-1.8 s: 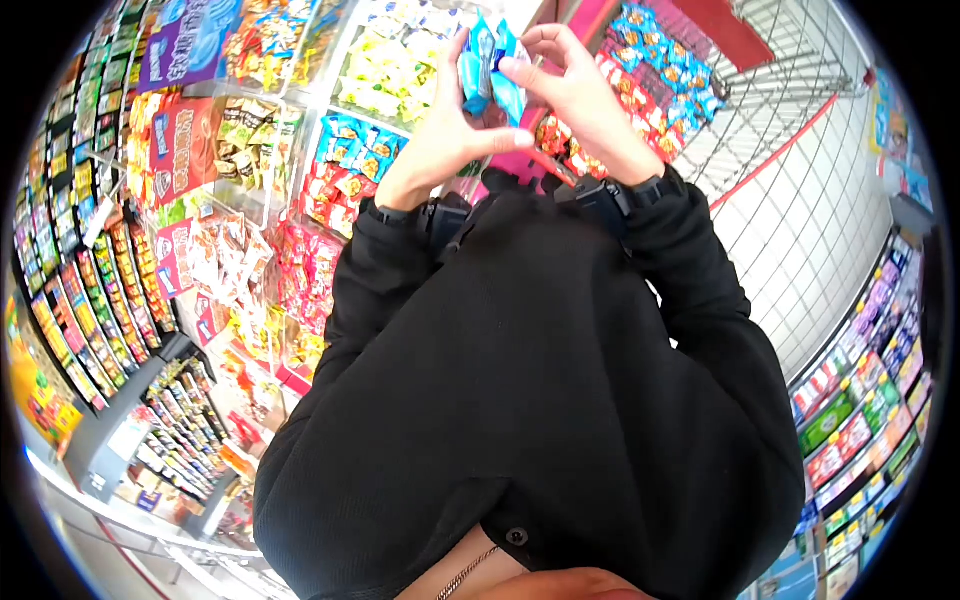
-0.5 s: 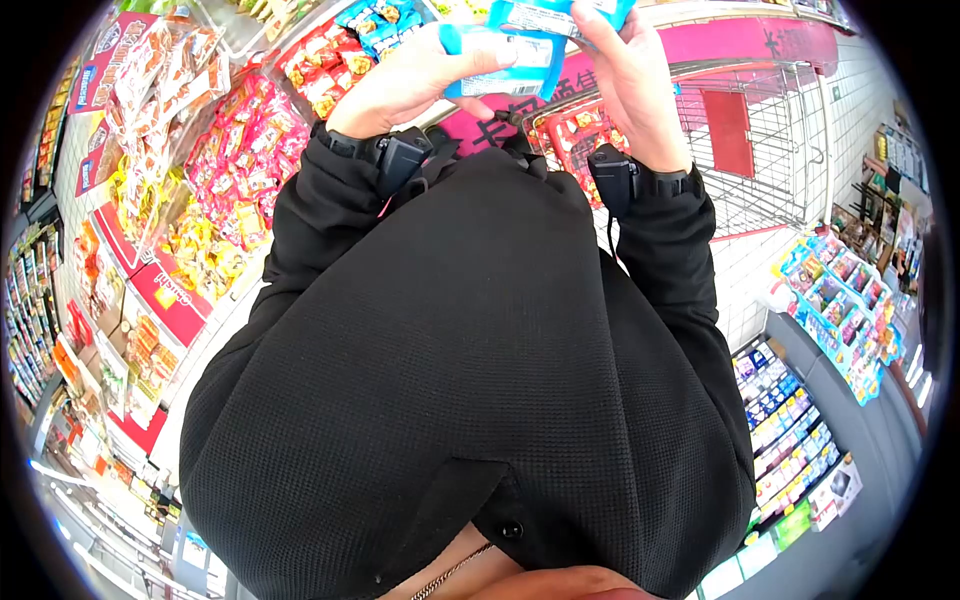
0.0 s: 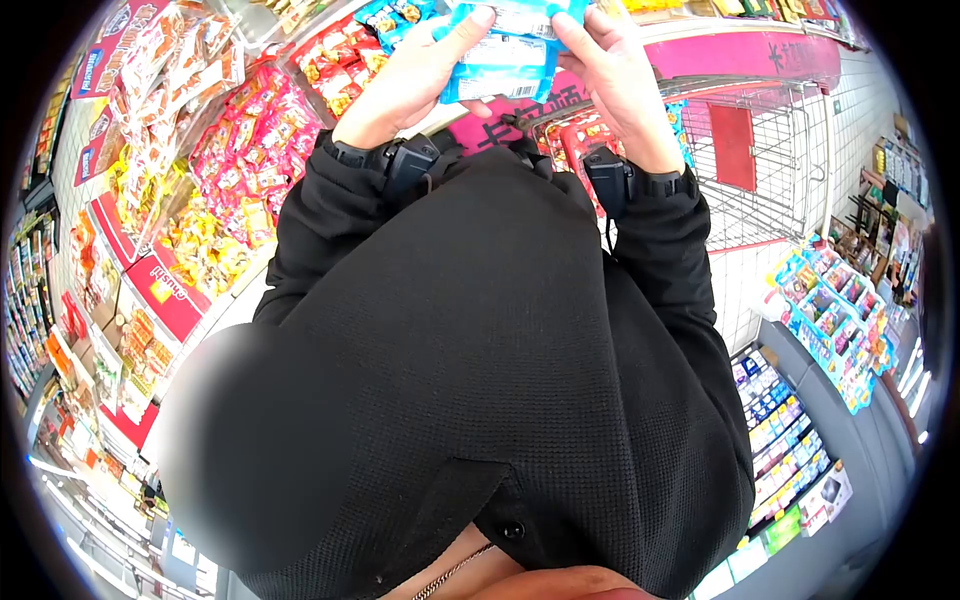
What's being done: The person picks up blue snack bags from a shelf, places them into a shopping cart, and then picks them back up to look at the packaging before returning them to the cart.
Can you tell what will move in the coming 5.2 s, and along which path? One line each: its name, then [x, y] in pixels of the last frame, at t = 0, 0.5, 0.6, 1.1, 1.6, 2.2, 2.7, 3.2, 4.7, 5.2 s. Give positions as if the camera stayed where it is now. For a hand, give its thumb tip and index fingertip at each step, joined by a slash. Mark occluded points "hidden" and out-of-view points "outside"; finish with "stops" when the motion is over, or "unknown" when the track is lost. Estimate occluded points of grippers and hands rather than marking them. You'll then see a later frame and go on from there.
blue snack bag: [501, 69] [488, 53] [485, 49] [471, 41] [432, 20] hidden hidden hidden hidden hidden
blue snack bag: [518, 16] outside outside outside outside [417, 32] hidden hidden hidden hidden
left hand: [480, 15]/[505, 27] outside outside outside outside [398, 29]/outside [351, 53]/[348, 36] [390, 69]/[384, 55] [446, 68]/[454, 60] [671, 124]/[670, 121]
right hand: [555, 20]/[539, 9] [548, 13]/[531, 3] [549, 8]/[533, 3] [540, 0]/outside outside [420, 3]/outside [442, 63]/[444, 53] [416, 55]/[418, 43] [624, 66]/[617, 55] [649, 178]/[646, 179]

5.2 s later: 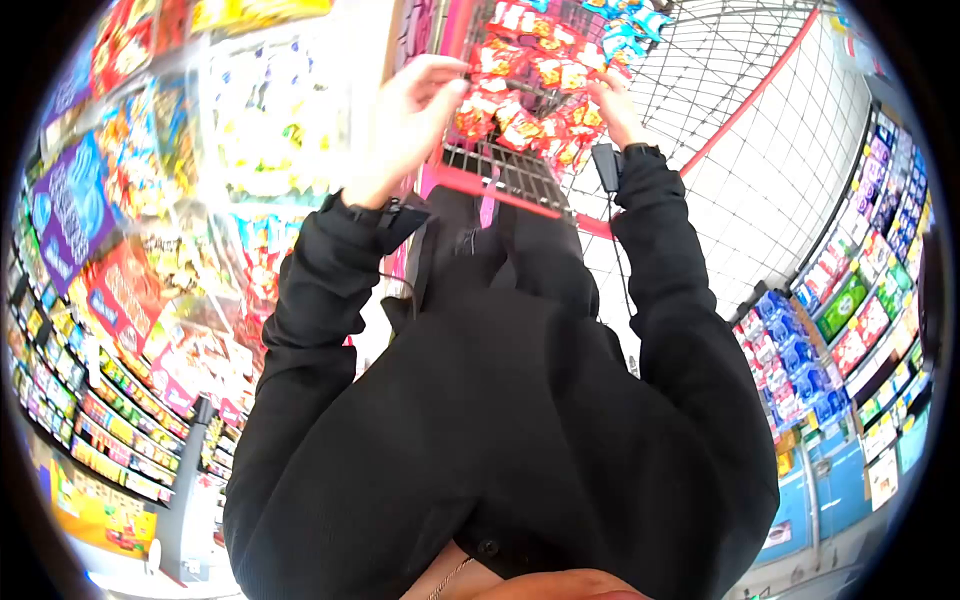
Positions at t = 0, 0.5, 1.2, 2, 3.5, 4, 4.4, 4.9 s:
blue snack bag: hidden hidden [579, 22] [578, 15] [588, 47] [583, 52] [577, 53] [512, 75]
blue snack bag: hidden [618, 37] [603, 39] [603, 30] [614, 65] [611, 68] [608, 71] [563, 85]
left hand: [460, 86]/[464, 72] [592, 34]/[585, 27] [587, 29]/[574, 17] [587, 11]/[580, 10] [603, 23]/[604, 23] [596, 28]/[597, 27] [587, 28]/[588, 31] [510, 49]/[514, 54]
right hand: [586, 79]/[592, 73] [605, 43]/[634, 46] [602, 40]/[626, 35] [614, 25]/[611, 26] [625, 42]/[609, 47] [619, 47]/[605, 41] [613, 52]/[599, 45] [562, 76]/[551, 57]

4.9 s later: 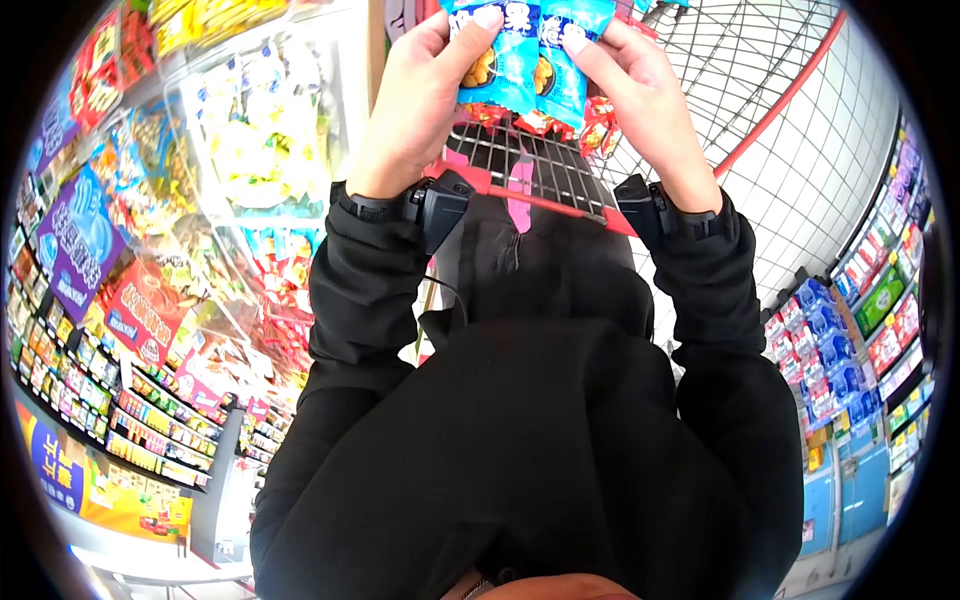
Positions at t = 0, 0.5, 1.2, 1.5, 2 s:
blue snack bag: [497, 54] [257, 258] [228, 436] [239, 451] [239, 441]
blue snack bag: [567, 60] [280, 290] [235, 446] [247, 445] [272, 442]
left hand: [486, 21]/[498, 26] [220, 266]/[212, 227] [263, 463]/[212, 410] [264, 470]/[235, 436] [251, 455]/[243, 429]
right hand: [562, 49]/[547, 24] [323, 322]/[219, 200] [234, 452]/[198, 437] [232, 451]/[213, 435] [255, 449]/[233, 432]

